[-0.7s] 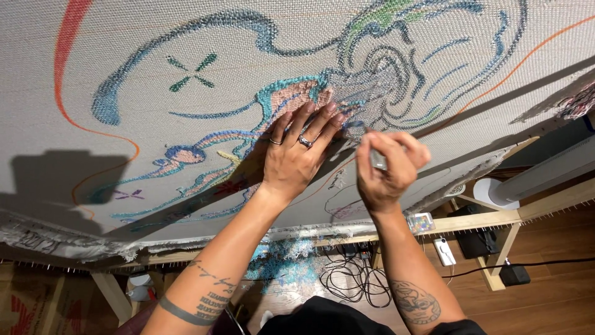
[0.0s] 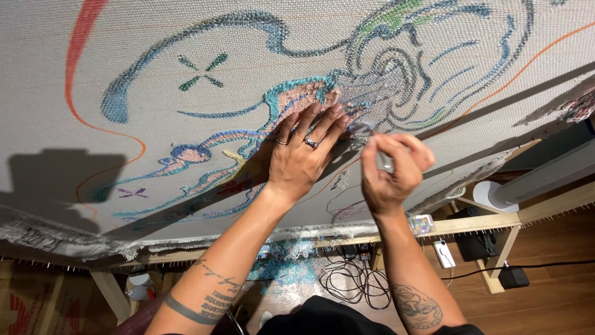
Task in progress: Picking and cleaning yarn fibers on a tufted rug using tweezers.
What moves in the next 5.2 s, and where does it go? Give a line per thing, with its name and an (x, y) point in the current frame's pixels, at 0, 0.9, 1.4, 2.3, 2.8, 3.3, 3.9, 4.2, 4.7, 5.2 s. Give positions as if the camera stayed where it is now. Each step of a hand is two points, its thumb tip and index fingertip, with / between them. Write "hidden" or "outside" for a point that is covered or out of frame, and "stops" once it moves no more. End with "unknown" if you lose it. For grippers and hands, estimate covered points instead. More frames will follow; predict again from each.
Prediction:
metal tweezers: (382, 157) (365, 155) (368, 157) (363, 158) (386, 156) (359, 158) (366, 165) (364, 161) (374, 167) (371, 162)
left hand: (331, 139)/(348, 116) (332, 140)/(348, 116) (332, 140)/(349, 117) (333, 141)/(349, 117) (330, 141)/(349, 116) (337, 142)/(352, 119) (337, 144)/(352, 120) (335, 144)/(350, 119) (353, 160)/(357, 137) (350, 173)/(338, 162)
right hand: (373, 137)/(373, 134) (353, 139)/(358, 138) (356, 143)/(362, 141) (352, 137)/(352, 146) (373, 135)/(376, 139) (344, 141)/(350, 143) (350, 149)/(356, 152) (352, 141)/(354, 146) (358, 159)/(364, 156) (355, 144)/(361, 146)

